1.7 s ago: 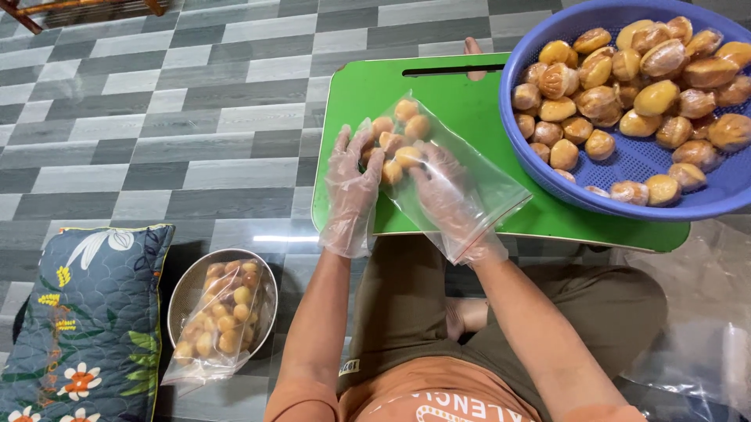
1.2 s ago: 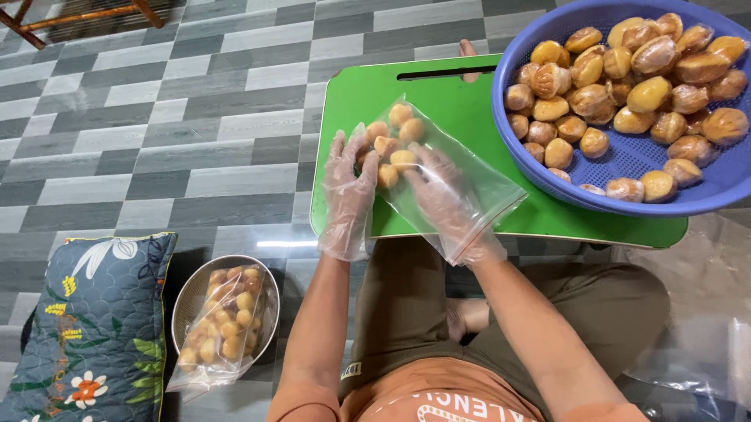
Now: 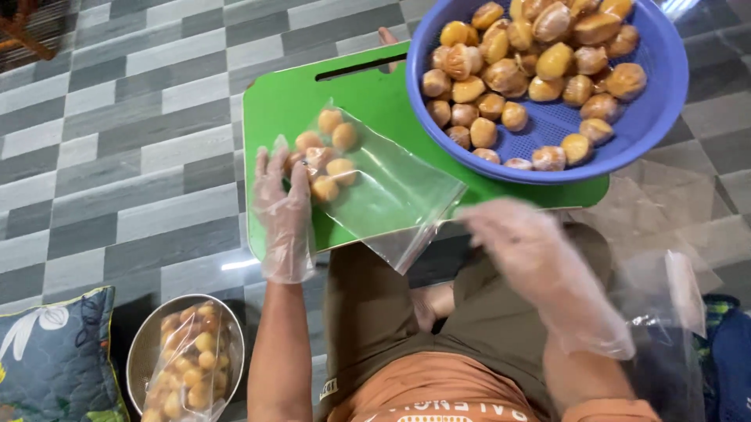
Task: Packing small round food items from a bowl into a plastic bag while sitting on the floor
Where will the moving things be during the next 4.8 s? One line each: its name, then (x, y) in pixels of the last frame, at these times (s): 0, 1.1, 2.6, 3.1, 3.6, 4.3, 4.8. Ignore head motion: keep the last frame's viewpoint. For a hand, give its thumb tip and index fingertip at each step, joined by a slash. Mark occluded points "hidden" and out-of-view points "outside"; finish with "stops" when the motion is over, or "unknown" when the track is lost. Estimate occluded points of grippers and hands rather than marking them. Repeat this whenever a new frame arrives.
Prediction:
round golden food piece: (514, 116) (509, 131) (394, 231) (371, 188) (367, 170) (360, 150) (356, 151)
right hand: (473, 223)/(461, 215) (513, 149)/(506, 120) (372, 241)/(396, 240) (358, 191)/(357, 170) (353, 184)/(362, 156) (370, 167)/(368, 163) (364, 171)/(359, 156)

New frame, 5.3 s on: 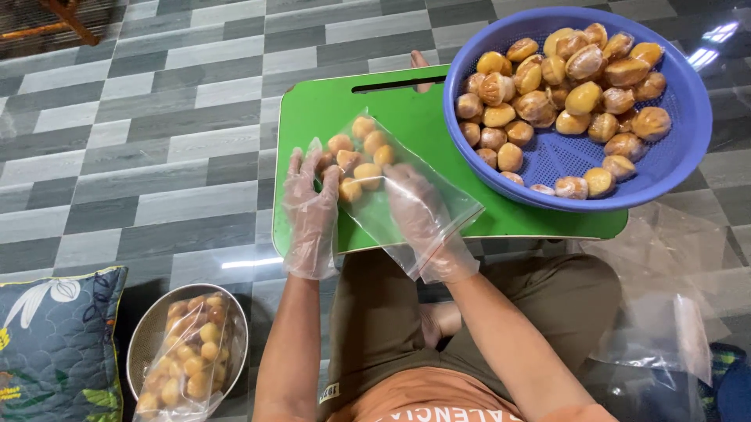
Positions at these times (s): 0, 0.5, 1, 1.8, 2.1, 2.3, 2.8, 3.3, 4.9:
right hand: (386, 179)/(383, 169) (390, 167)/(386, 177) (396, 183)/(390, 171) (384, 168)/(394, 167) (390, 177)/(392, 173) (394, 183)/(393, 177) (397, 183)/(395, 168) (397, 183)/(400, 174) (449, 236)/(418, 186)

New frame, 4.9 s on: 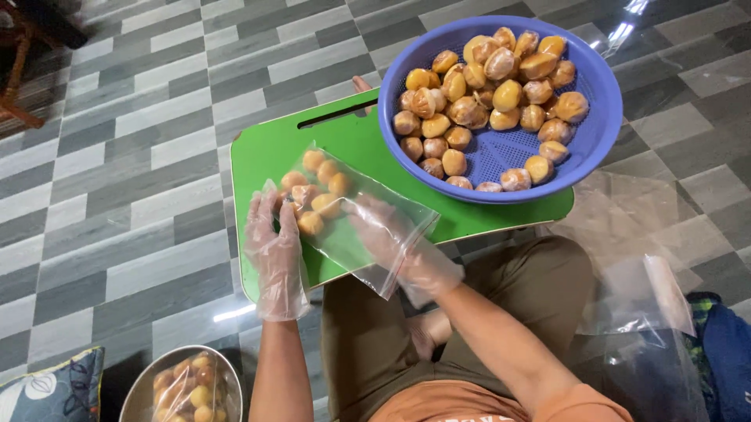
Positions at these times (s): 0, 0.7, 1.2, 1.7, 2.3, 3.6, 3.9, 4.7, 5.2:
round golden food piece: (454, 162) (450, 162) (449, 169) (428, 289) (362, 267) (317, 241) (315, 238) (316, 236) (318, 243)
left hand: (292, 207)/(277, 190) (282, 209)/(269, 194) (280, 213)/(264, 194) (281, 214)/(267, 195) (284, 211)/(272, 193) (275, 207)/(267, 194) (276, 206)/(271, 193) (295, 207)/(270, 188) (286, 205)/(266, 188)
right hand: (390, 254)/(355, 210) (457, 175)/(448, 152) (450, 173)/(446, 167) (430, 300)/(417, 271) (352, 281)/(359, 263) (321, 248)/(313, 229) (322, 245)/(315, 230) (324, 239)/(324, 237) (391, 274)/(386, 271)

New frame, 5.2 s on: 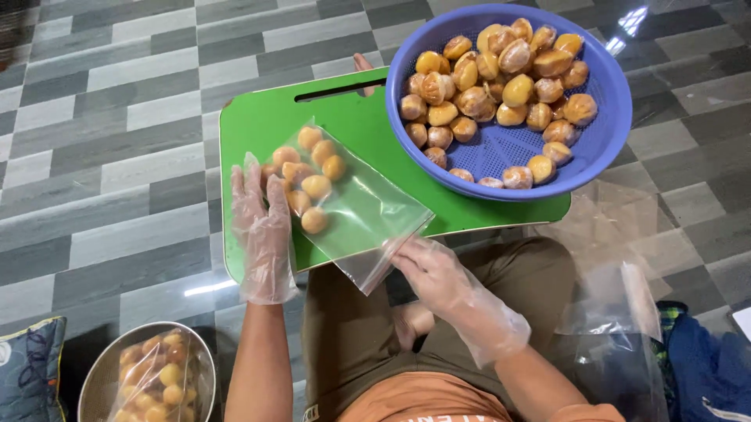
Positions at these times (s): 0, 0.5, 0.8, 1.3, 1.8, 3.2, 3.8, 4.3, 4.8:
round orange-brown food piece: (435, 88) (435, 88) (420, 74) (437, 80) (442, 74) (423, 281) (354, 244) (334, 205) (331, 205)
left hand: (279, 182)/(258, 162) (273, 184)/(254, 166) (267, 188)/(248, 169) (268, 195)/(253, 177) (272, 188)/(254, 172) (272, 190)/(253, 173) (287, 192)/(261, 170) stops
right hand: (389, 260)/(383, 257) (438, 108)/(429, 91) (442, 97)/(409, 71) (447, 101)/(431, 68) (437, 90)/(440, 53) (408, 307)/(403, 265) (355, 255)/(346, 226) (331, 222)/(330, 182) (332, 213)/(333, 190)

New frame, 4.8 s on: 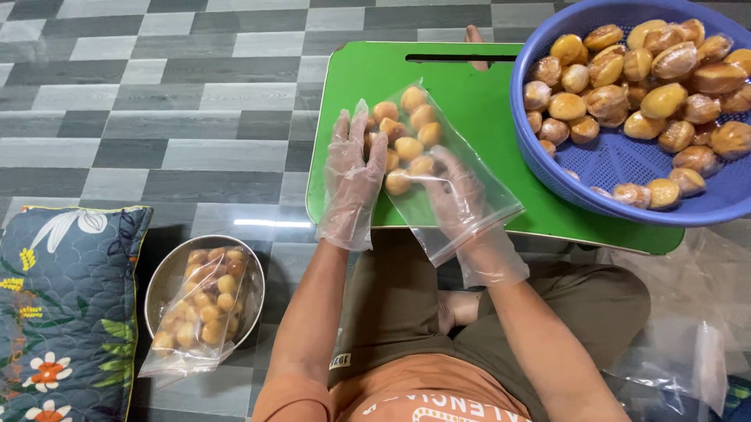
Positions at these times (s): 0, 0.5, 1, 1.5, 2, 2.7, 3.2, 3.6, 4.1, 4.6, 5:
oval yellow food piece: (661, 101) (661, 101) (661, 101) (661, 101) (660, 94) (668, 102) (551, 271) (475, 257) (442, 203) (452, 170) (451, 158)
right hand: (425, 173)/(431, 151) (429, 176)/(428, 156) (456, 214)/(456, 193) (668, 148)/(655, 141) (675, 99)/(683, 69) (660, 123)/(671, 84) (549, 287)/(553, 247) (460, 272)/(467, 245) (433, 207)/(439, 194) (457, 181)/(462, 166) (459, 183)/(451, 179)

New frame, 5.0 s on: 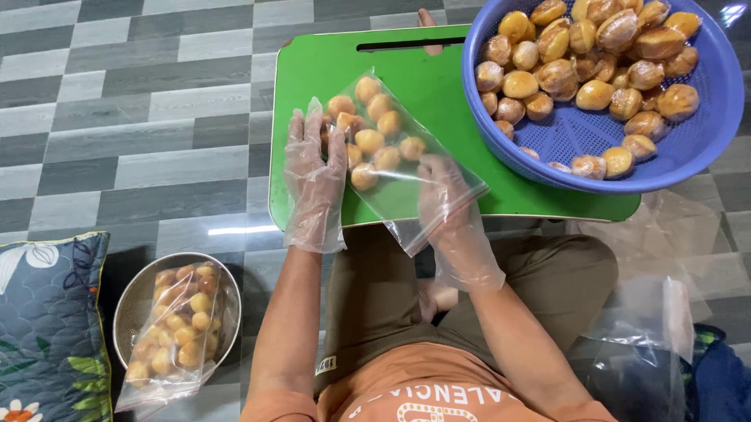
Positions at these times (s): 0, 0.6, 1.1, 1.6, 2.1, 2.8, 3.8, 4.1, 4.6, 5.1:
round orange-brown food piece: (386, 158) (386, 158) (392, 144) (391, 149) (392, 149) (388, 162) stops
oval yellow food piece: (412, 148) (414, 154) (416, 137) (411, 136) stops
right hand: (421, 172)/(413, 170) (412, 170)/(416, 174) (406, 167)/(403, 155) (407, 160)/(412, 146) (410, 175)/(407, 126) (394, 166)/(398, 172) (402, 178)/(399, 156) (404, 181)/(396, 146) (412, 184)/(407, 159) (406, 182)/(402, 160)

